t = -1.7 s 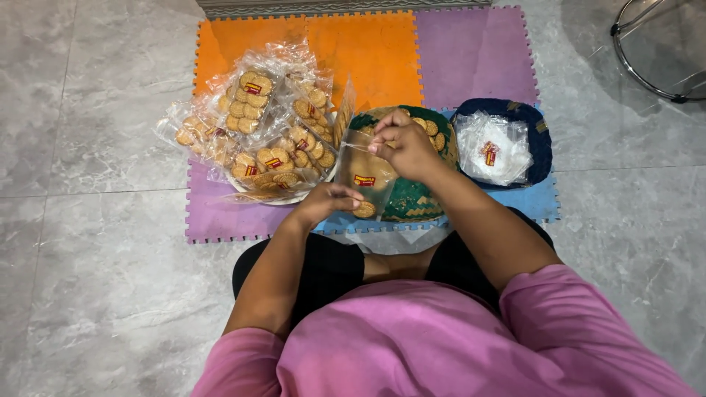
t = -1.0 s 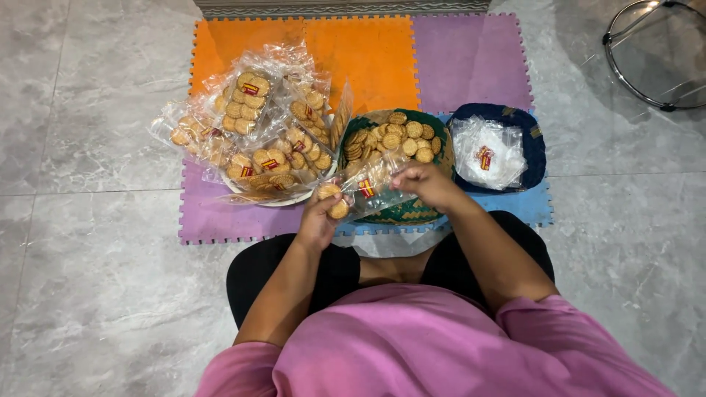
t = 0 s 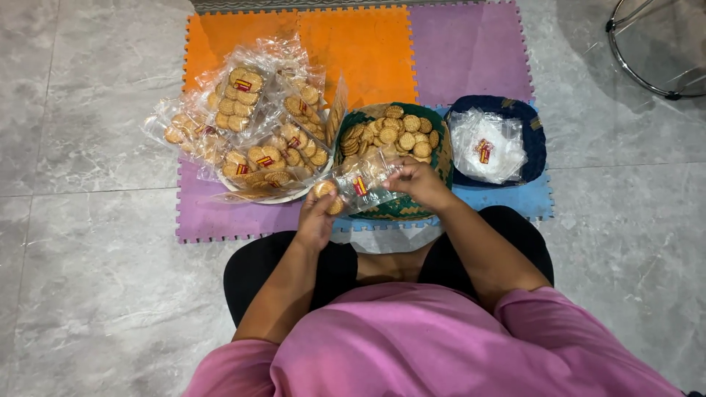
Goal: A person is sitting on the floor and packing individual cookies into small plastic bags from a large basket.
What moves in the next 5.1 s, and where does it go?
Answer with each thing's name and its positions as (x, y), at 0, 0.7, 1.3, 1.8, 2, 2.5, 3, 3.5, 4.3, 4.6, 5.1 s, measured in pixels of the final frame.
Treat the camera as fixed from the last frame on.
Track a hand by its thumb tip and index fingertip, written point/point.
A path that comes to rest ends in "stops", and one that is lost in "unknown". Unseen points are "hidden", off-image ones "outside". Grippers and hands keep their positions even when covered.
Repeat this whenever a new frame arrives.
clear plastic cookie bag with red label: (359, 185) (361, 189) (360, 189) (318, 159) (324, 162) (339, 168) (338, 173) (340, 177) (343, 180) (342, 180) (340, 176)
left hand: (334, 190)/(326, 183) (334, 197)/(322, 190) (328, 192)/(328, 193) (289, 180)/(289, 177) (295, 181)/(295, 179) (307, 184)/(303, 181) stops
right hand: (382, 190)/(387, 184) (384, 198)/(382, 194) (379, 192)/(384, 192) (383, 180)/(385, 173) (365, 183)/(370, 175) (373, 196)/(377, 199) (400, 148)/(405, 134) (399, 150)/(400, 138) (398, 152)/(394, 139) (398, 150)/(396, 136) (396, 154)/(398, 151)

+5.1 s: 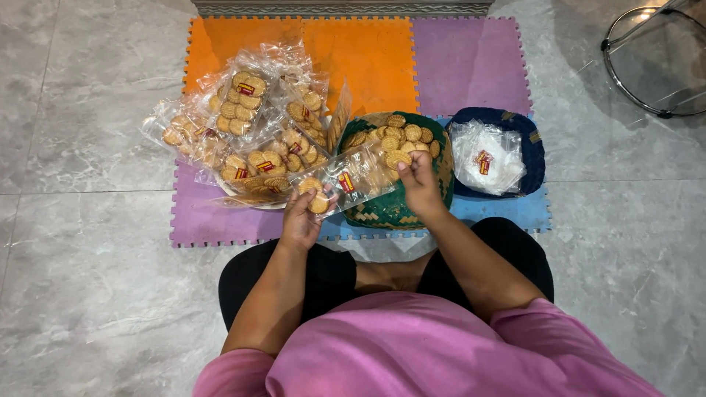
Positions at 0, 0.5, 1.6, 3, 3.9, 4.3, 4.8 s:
clear plastic cookie bag with red label: (344, 182) (347, 183) (346, 183) (345, 183) (357, 198) stops
round golden cookie: (397, 160) (396, 164) (392, 166) (341, 191) (349, 204) (351, 198) (344, 195)
left hand: (312, 190)/(307, 184) (314, 191)/(309, 185) (312, 191)/(309, 187) (316, 190)/(311, 184) (335, 199)/(326, 189) (349, 210)/(335, 196) (345, 207)/(338, 198)
right hand: (402, 162)/(403, 159) (399, 168)/(402, 164) (396, 164)/(402, 148) (386, 183)/(395, 163) (367, 218)/(365, 205) (362, 207)/(366, 197) (372, 207)/(366, 194)

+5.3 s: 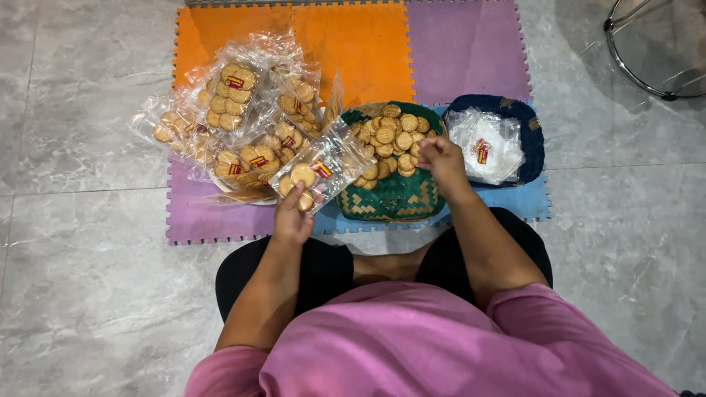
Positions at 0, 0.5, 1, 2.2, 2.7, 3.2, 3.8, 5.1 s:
clear plastic cookie bag with red label: (321, 169) (320, 163) (326, 163) (331, 171) (335, 180) (335, 179) (340, 185) (314, 169)
round golden cookie: (302, 175) (303, 170) (308, 170) (313, 175) (318, 181) (319, 179) (325, 179) hidden
round golden cookie: hidden hidden hidden (379, 142) (369, 161) (354, 180) (345, 190) (309, 188)
left hand: (301, 183)/(297, 179) (300, 181)/(299, 179) (305, 179)/(305, 177) (310, 183)/(307, 181) (313, 190)/(310, 185) (317, 189)/(314, 183) (322, 192)/(318, 184) (297, 184)/(295, 180)
right hand: (422, 142)/(419, 142) (411, 149)/(412, 144) (395, 120)/(393, 108) (386, 145)/(393, 133) (376, 162)/(381, 148) (364, 181)/(364, 165) (359, 198)/(353, 183) (403, 149)/(402, 146)

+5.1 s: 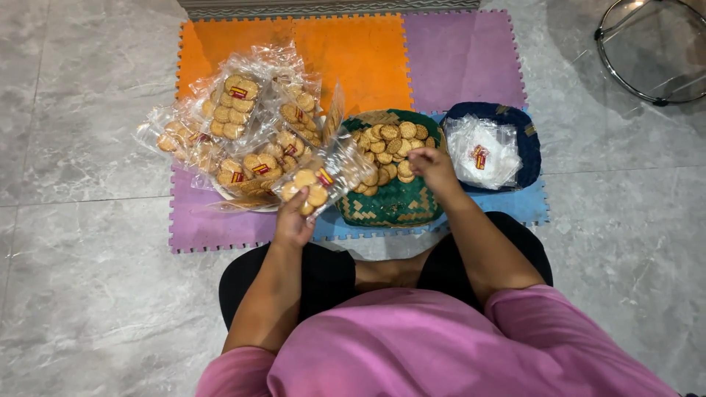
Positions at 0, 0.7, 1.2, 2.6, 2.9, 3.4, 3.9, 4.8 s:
clear plastic cookie bag with red label: (322, 176) (332, 179) (329, 178) (341, 188) (343, 191) (349, 196) (353, 196) (325, 186)
round golden cookie: (317, 195) (325, 198) (323, 198) (331, 206) (333, 206) hidden hidden hidden
round golden cookie: hidden hidden hidden (393, 160) (378, 172) (357, 194) (355, 192) (317, 189)
left hand: (305, 191)/(303, 188) (314, 193)/(308, 187) (312, 193)/(307, 188) (321, 199)/(316, 192) (323, 199)/(317, 193) (332, 202)/(326, 192) (340, 207)/(336, 200) (322, 197)/(323, 190)
right hand: (410, 155)/(409, 152) (381, 188)/(376, 185) (383, 183)/(390, 171) (398, 158)/(398, 144) (383, 172)/(387, 158) (367, 200)/(369, 181) (367, 196)/(367, 184) (366, 159)/(365, 154)

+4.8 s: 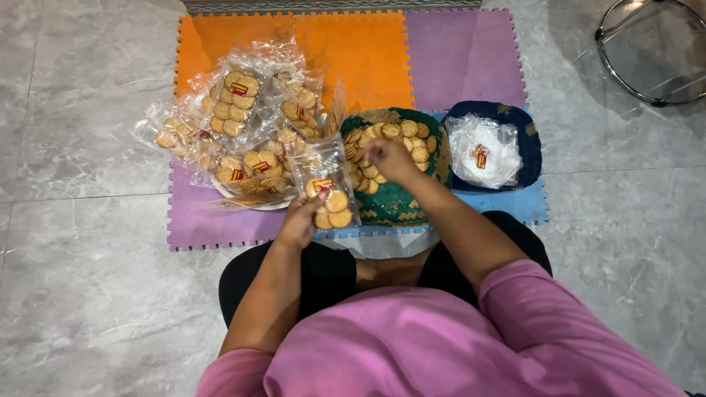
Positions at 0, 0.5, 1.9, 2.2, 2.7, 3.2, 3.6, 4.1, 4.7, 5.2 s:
clear plastic cookie bag with red label: (324, 185) (323, 186) (351, 201) (351, 201) (350, 201) (355, 202) (356, 204) (341, 197) (329, 188) (336, 191)
round golden cookie: hidden hidden (363, 158) (362, 171) (358, 176) (364, 200) (363, 205) (349, 197) hidden hidden
left hand: (322, 196)/(322, 190) (323, 200)/(321, 192) (353, 220)/(348, 202) (352, 219)/(347, 203) (352, 216)/(348, 202) (357, 219)/(353, 204) (358, 219)/(354, 197) (339, 207)/(336, 188) (330, 202)/(327, 191) (337, 205)/(332, 191)
right hand: (366, 159)/(365, 154) (363, 199)/(355, 191) (365, 161)/(361, 150) (363, 175)/(358, 167) (356, 187)/(354, 177) (364, 193)/(363, 189) (366, 195)/(363, 195) (362, 165)/(356, 161) (370, 198)/(367, 191) (390, 194)/(391, 183)

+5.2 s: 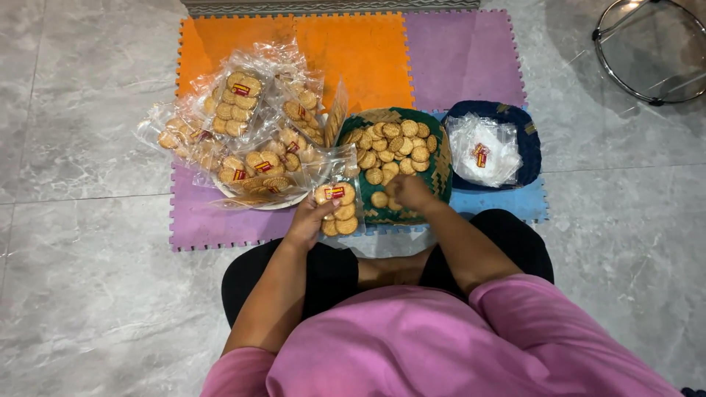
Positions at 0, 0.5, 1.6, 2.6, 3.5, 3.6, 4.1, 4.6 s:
clear plastic cookie bag with red label: (336, 192) (337, 193) (351, 207) (351, 191) (338, 196) (340, 197) (349, 203) (351, 206)
round golden cookie: hidden (389, 168) (356, 184) (340, 175) (326, 184) (328, 186) (338, 190) (341, 192)
round golden cookie: (379, 200) (379, 200) (379, 200) (379, 200) (375, 206) (375, 205) (376, 140) (359, 150)
left hand: (338, 206)/(332, 192) (340, 207)/(335, 192) (353, 223)/(349, 203) (351, 193)/(346, 177) (340, 211)/(334, 192) (340, 210)/(334, 192) (335, 195)/(342, 196) (344, 198)/(346, 201)
right hand: (391, 195)/(392, 184) (393, 166)/(393, 160) (359, 181)/(356, 177) (346, 143)/(339, 127) (377, 210)/(372, 202) (377, 209)/(374, 201) (383, 142)/(385, 125) (366, 152)/(362, 137)

